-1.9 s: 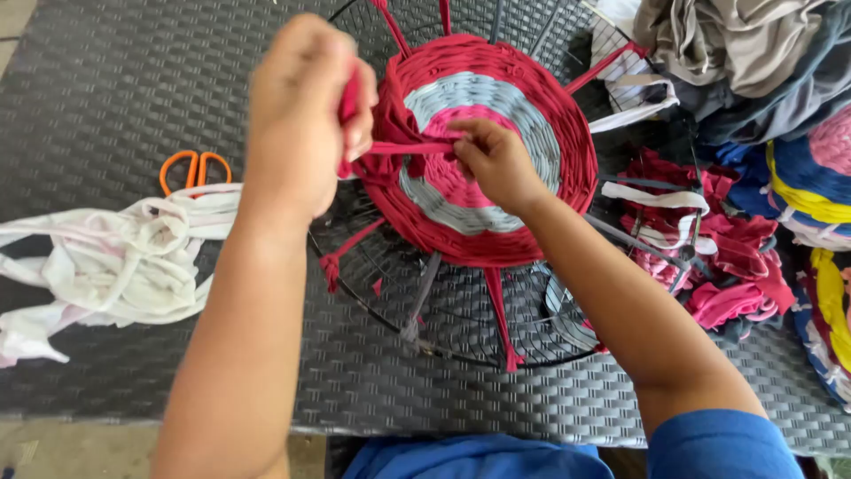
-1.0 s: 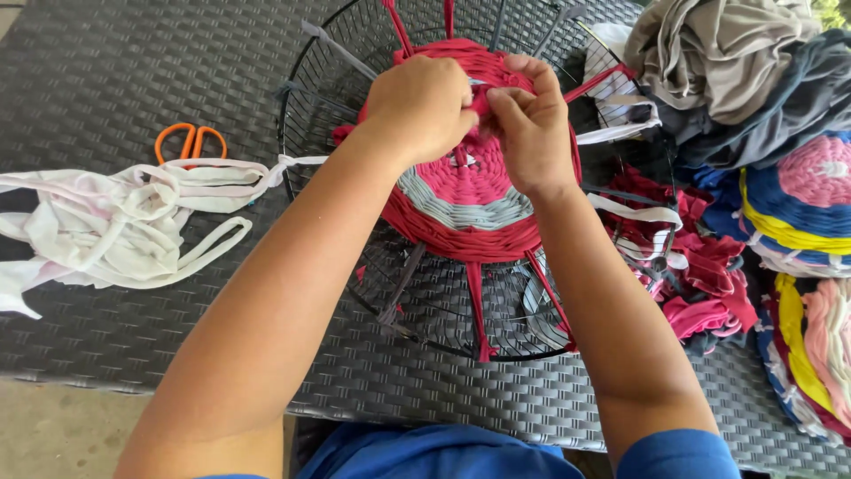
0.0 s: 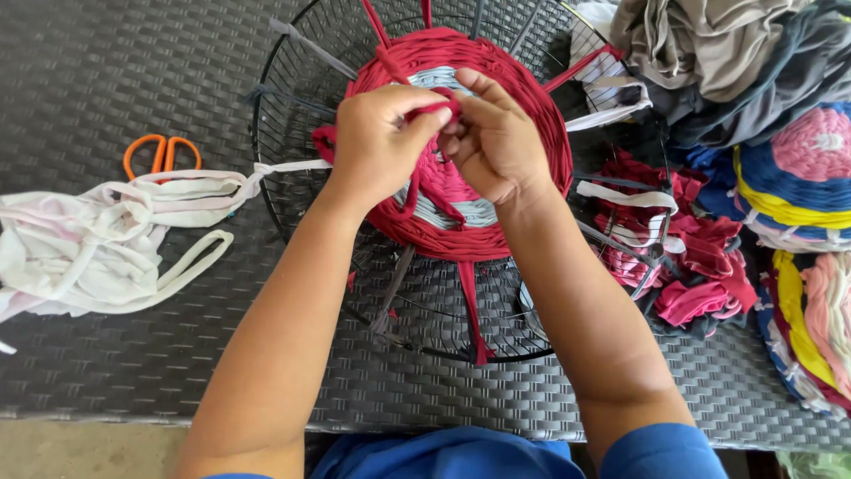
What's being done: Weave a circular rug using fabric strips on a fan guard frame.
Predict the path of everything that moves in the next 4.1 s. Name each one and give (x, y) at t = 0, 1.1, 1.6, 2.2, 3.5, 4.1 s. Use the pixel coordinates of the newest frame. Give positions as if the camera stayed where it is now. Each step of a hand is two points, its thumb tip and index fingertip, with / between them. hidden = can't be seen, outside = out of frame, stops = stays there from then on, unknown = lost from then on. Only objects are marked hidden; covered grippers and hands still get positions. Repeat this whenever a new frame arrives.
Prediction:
long dark red fabric strip: (432, 117) (416, 136) (409, 133) (444, 121) (418, 116) (436, 128)
left hand: (443, 117)/(448, 98) (408, 123)/(401, 125) (398, 104)/(398, 106) (453, 142)/(427, 114) (417, 108)/(417, 106) (437, 108)/(444, 115)
right hand: (463, 95)/(461, 75) (451, 125)/(438, 112) (447, 140)/(439, 128) (470, 92)/(467, 88) (429, 124)/(459, 61) (453, 123)/(441, 112)

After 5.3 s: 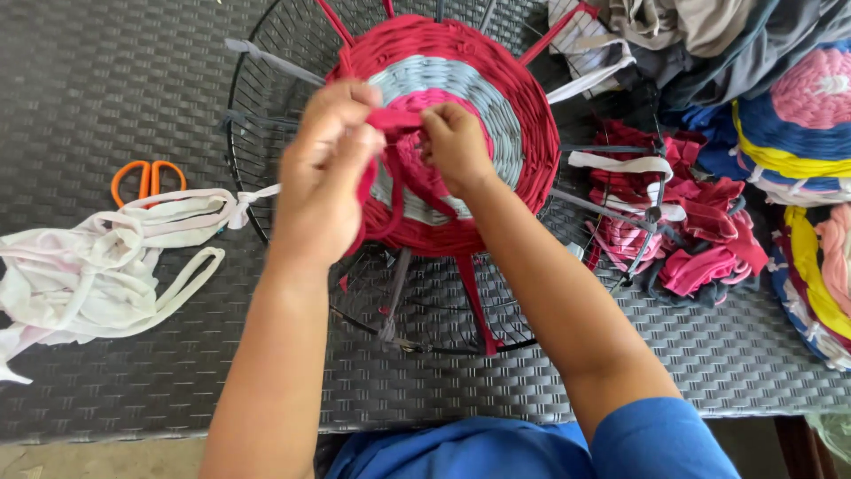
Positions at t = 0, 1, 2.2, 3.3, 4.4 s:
long dark red fabric strip: (391, 133) (370, 150) (366, 182) (362, 186) (402, 184)
left hand: (373, 135)/(383, 137) (305, 106)/(312, 130) (356, 135)/(351, 127) (350, 144)/(359, 133) (404, 143)/(415, 129)
right hand: (428, 116)/(422, 118) (394, 104)/(390, 108) (369, 123)/(366, 119) (393, 127)/(386, 85) (404, 128)/(406, 140)

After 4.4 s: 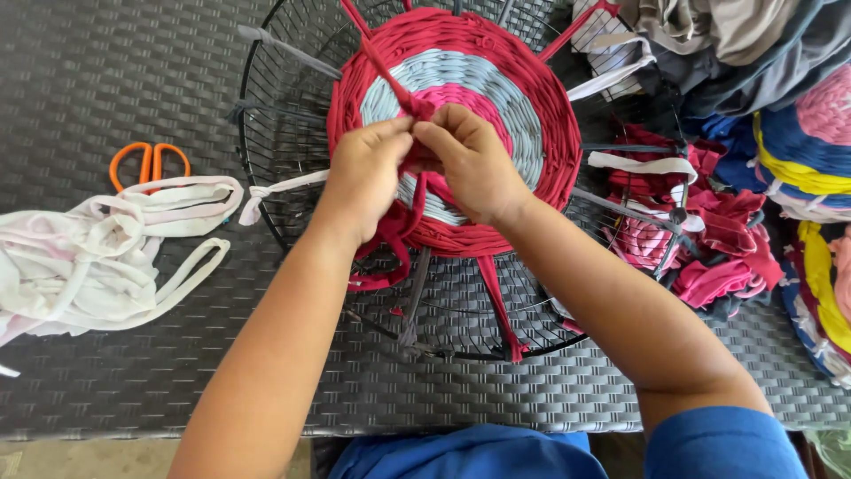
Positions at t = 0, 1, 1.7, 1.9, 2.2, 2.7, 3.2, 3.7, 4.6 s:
round woven rug on black wire fan guard: (452, 138) (452, 138) (429, 134) (417, 138) (416, 128) (420, 131) (427, 133) (434, 140) (423, 154)
long dark red fabric strip: (410, 180) (417, 183) (431, 127) (444, 65) (307, 47) (326, 89) (331, 93) (418, 120) (481, 162)
left hand: (414, 136)/(425, 122) (425, 87)/(433, 87) (297, 121)/(320, 121) (295, 127)/(321, 101) (297, 106)/(288, 70) (301, 95)/(298, 56) (299, 99)/(304, 81) (303, 121)/(313, 112) (297, 122)/(294, 71)
right hand: (414, 121)/(415, 134) (452, 162)/(450, 152) (444, 129)/(439, 109) (479, 54)/(474, 33) (341, 130)/(311, 110) (315, 167)/(306, 146) (317, 143)/(316, 134) (603, 73)/(593, 68) (545, 159)/(548, 158)

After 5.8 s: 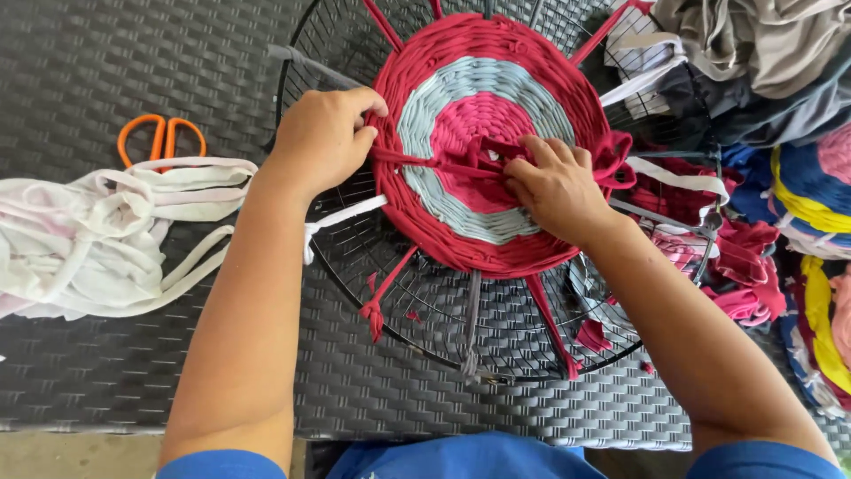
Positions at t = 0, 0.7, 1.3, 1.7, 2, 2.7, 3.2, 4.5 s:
long dark red fabric strip: (499, 160) (500, 179) (447, 178) (454, 203) (442, 185) (402, 207) (433, 257) (557, 190)
left hand: (363, 131)/(379, 116) (379, 196)/(388, 188) (374, 204)/(387, 210) (367, 211)/(383, 221) (375, 213)/(382, 210) (375, 198)/(382, 175) (373, 198)/(382, 177) (379, 201)/(387, 199)
right hand: (510, 187)/(508, 170) (537, 198)/(532, 172) (478, 223)/(460, 154) (457, 230)/(460, 212) (457, 211)/(448, 190) (385, 247)/(371, 230) (501, 234)/(489, 229) (454, 265)/(449, 246)

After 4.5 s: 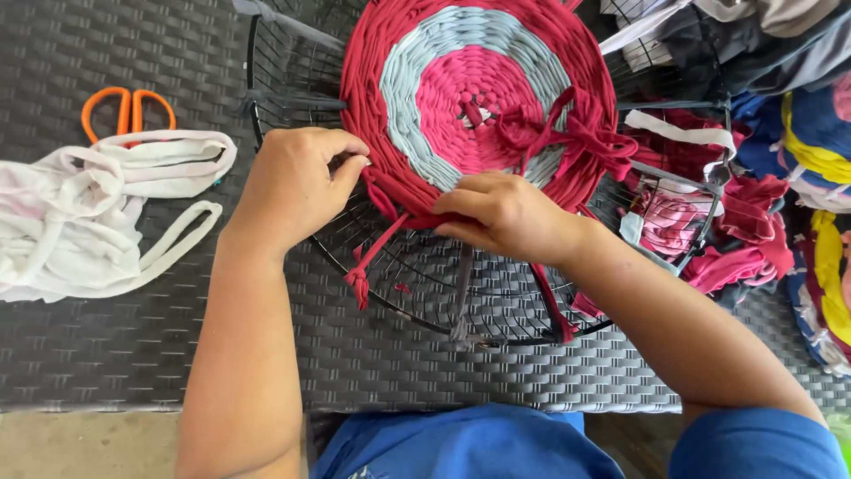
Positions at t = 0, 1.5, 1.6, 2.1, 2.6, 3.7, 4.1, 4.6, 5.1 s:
round woven rug on black wire fan guard: (476, 113) (482, 112) (482, 113) (481, 112) (480, 108) (477, 98) (477, 103) (468, 100) (466, 90)
long dark red fabric strip: (552, 144) (532, 183) (527, 185) (503, 212) (491, 240) (579, 189) (589, 195) (577, 183) (513, 228)
left hand: (354, 163)/(363, 161) (480, 252)/(478, 261) (472, 254)/(468, 266) (442, 235)/(442, 246) (422, 246)/(444, 220) (425, 243)/(435, 235) (425, 240)/(433, 242) (372, 225)/(390, 215) (462, 218)/(460, 226)
right hand: (440, 231)/(434, 211) (573, 235)/(531, 194) (552, 225)/(526, 213) (522, 234)/(497, 226) (507, 276)/(501, 271) (555, 249)/(528, 221) (601, 212)/(593, 202) (567, 204)/(566, 192) (563, 215)/(554, 184)

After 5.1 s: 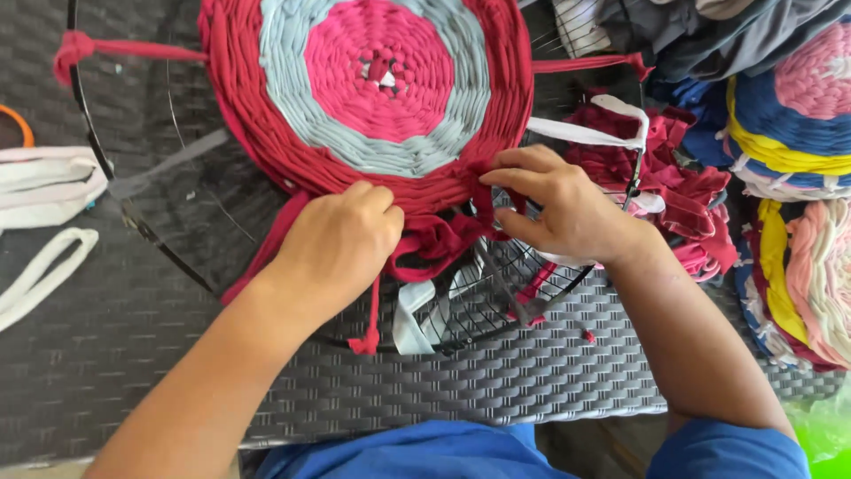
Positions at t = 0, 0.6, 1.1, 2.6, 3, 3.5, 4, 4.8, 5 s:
round woven rug on black wire fan guard: (379, 72) (378, 73) (380, 72) (389, 71) (391, 74) (385, 68) (386, 67) (416, 39) (409, 39)
long dark red fabric strip: (445, 233) (432, 223) (433, 240) (586, 170) (551, 165) (489, 207) (490, 218) (564, 119) (597, 110)
left hand: (389, 223)/(386, 232) (389, 228)/(381, 238) (390, 229)/(377, 244) (303, 197)/(320, 197) (461, 196)/(462, 205) (447, 206)/(446, 212) (444, 204)/(441, 217) (442, 192)/(488, 173) (415, 185)/(458, 146)
right hand: (500, 216)/(489, 181) (446, 225)/(442, 213) (461, 241)/(463, 221) (604, 146)/(576, 151) (553, 167)/(519, 152) (494, 194)/(491, 198) (516, 211)/(487, 177) (604, 98)/(572, 75) (618, 70)/(614, 59)

